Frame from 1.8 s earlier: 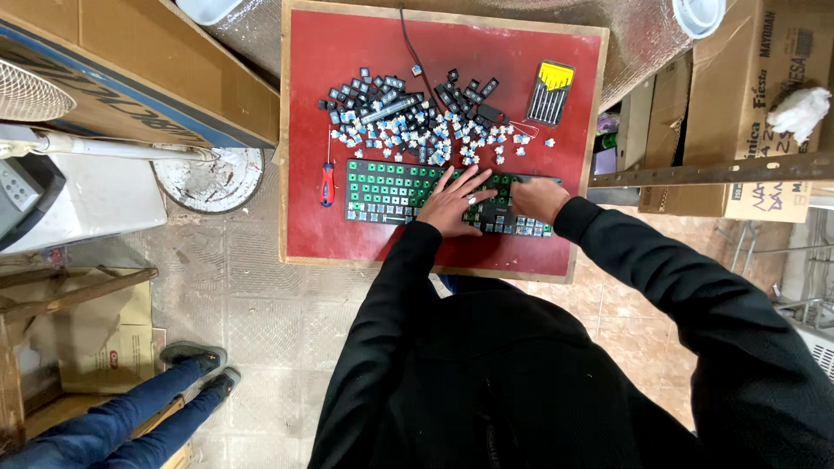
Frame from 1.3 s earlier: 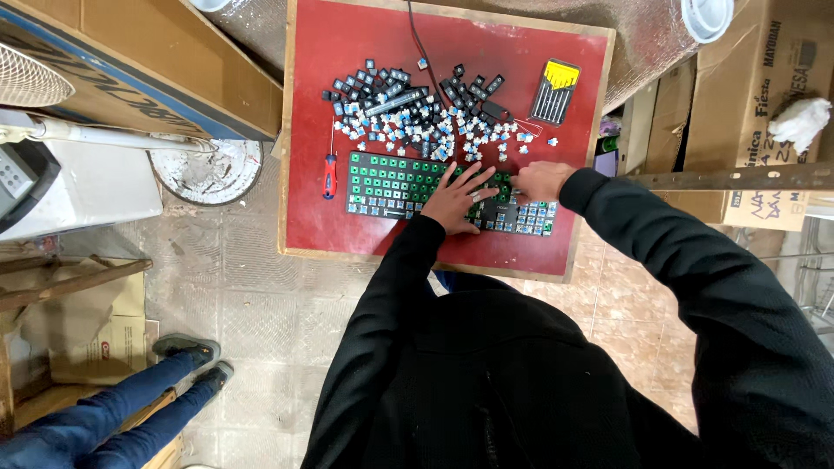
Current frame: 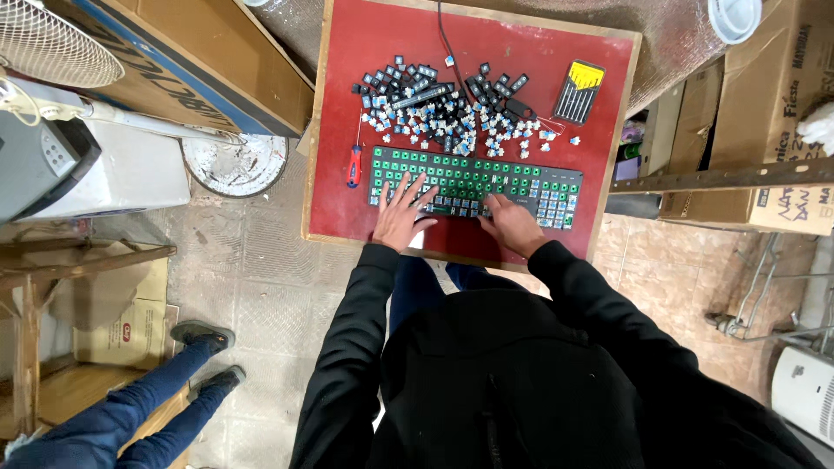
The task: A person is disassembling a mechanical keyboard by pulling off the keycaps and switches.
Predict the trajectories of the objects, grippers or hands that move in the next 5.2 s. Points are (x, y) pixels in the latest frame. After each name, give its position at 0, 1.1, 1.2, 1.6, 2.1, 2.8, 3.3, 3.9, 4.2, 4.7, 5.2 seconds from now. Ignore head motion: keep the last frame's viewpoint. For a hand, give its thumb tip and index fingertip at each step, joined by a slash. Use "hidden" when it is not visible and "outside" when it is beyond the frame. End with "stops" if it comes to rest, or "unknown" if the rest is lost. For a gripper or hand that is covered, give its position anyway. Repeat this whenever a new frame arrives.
small metal switch puller: (486, 208) (481, 193) (482, 195) (517, 162) (503, 160) (475, 195) (470, 194) (472, 195) stops
left hand: (439, 220)/(441, 187) (454, 213)/(464, 171) (454, 210)/(465, 169) (456, 210)/(469, 170) (444, 205)/(453, 175) (440, 208)/(450, 179) unknown
right hand: (479, 220)/(483, 205) (481, 207)/(485, 198) (479, 205)/(490, 202) (508, 179)/(533, 179) (497, 165)/(509, 160) (475, 212)/(480, 200) (473, 208)/(476, 198) (472, 209)/(477, 200) (474, 215)/(478, 201) stops

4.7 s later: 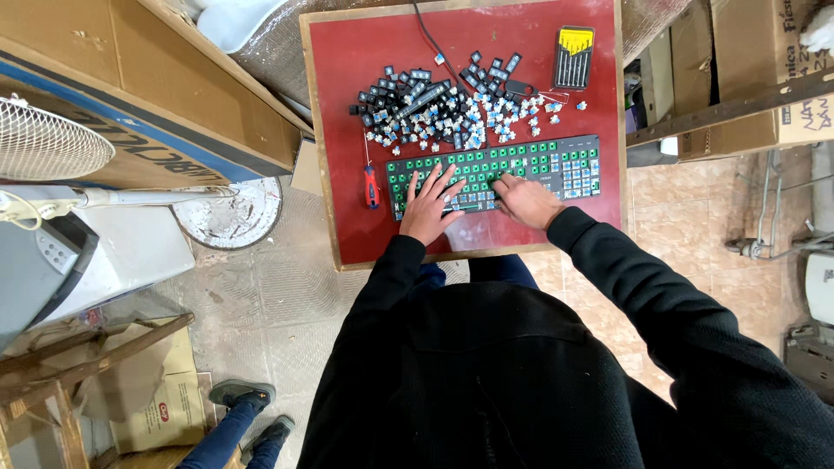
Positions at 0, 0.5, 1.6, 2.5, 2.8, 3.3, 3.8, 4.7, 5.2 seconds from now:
small metal switch puller: (496, 191) (493, 194) (567, 155) (493, 199) (491, 198) (487, 196) (480, 193) stops
right hand: (498, 204)/(501, 192) (500, 203)/(496, 192) (561, 163)/(558, 148) (485, 209)/(488, 192) (487, 209)/(485, 193) (484, 206)/(487, 191) (491, 203)/(485, 192) (485, 204)/(484, 192) (481, 209)/(482, 199)

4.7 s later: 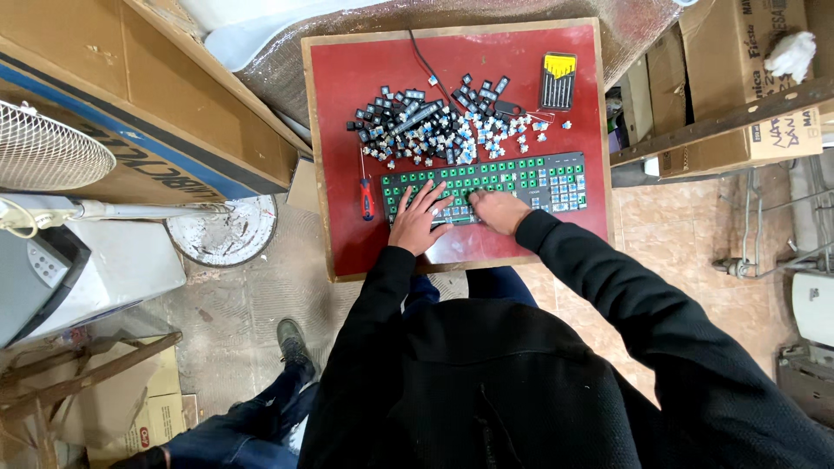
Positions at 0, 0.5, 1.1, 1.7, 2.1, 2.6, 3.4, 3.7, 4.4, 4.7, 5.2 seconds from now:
small metal switch puller: (472, 201) (471, 207) (482, 145) (513, 175) (475, 219) (476, 219) (471, 215) (470, 214) (470, 213) (464, 209) (459, 209)
right hand: (477, 218)/(476, 206) (473, 222)/(475, 212) (479, 158)/(495, 154) (507, 182)/(511, 175) (475, 212)/(471, 224) (470, 228)/(472, 213) (468, 225)/(464, 206) (466, 224)/(464, 205) (470, 221)/(469, 206) (470, 222)/(466, 209) (467, 213)/(465, 209)

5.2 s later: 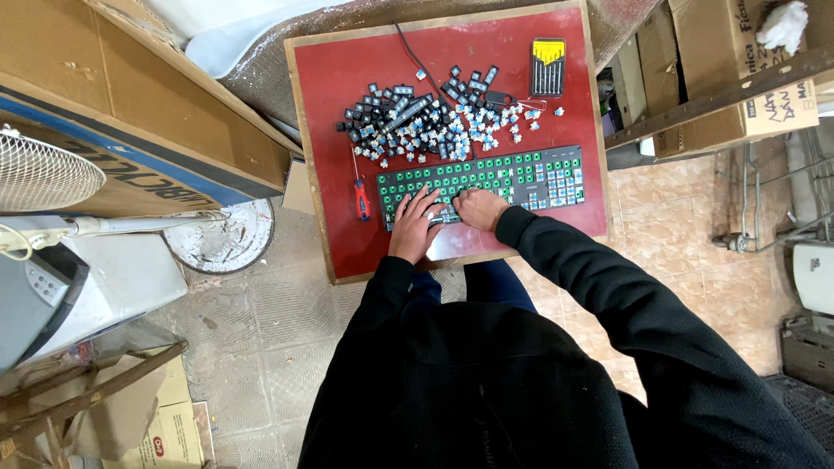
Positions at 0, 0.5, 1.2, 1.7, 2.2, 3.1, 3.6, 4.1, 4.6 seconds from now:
small metal switch puller: (456, 203) (456, 201) (456, 197) (496, 130) (495, 135) (471, 204) (456, 204) (452, 201) (448, 204)
right hand: (465, 207)/(462, 202) (461, 212)/(462, 205) (466, 203)/(476, 205) (491, 142)/(504, 128) (489, 144)/(498, 123) (471, 219)/(472, 202) (455, 217)/(459, 205) (455, 216)/(457, 202) (458, 214)/(459, 209)

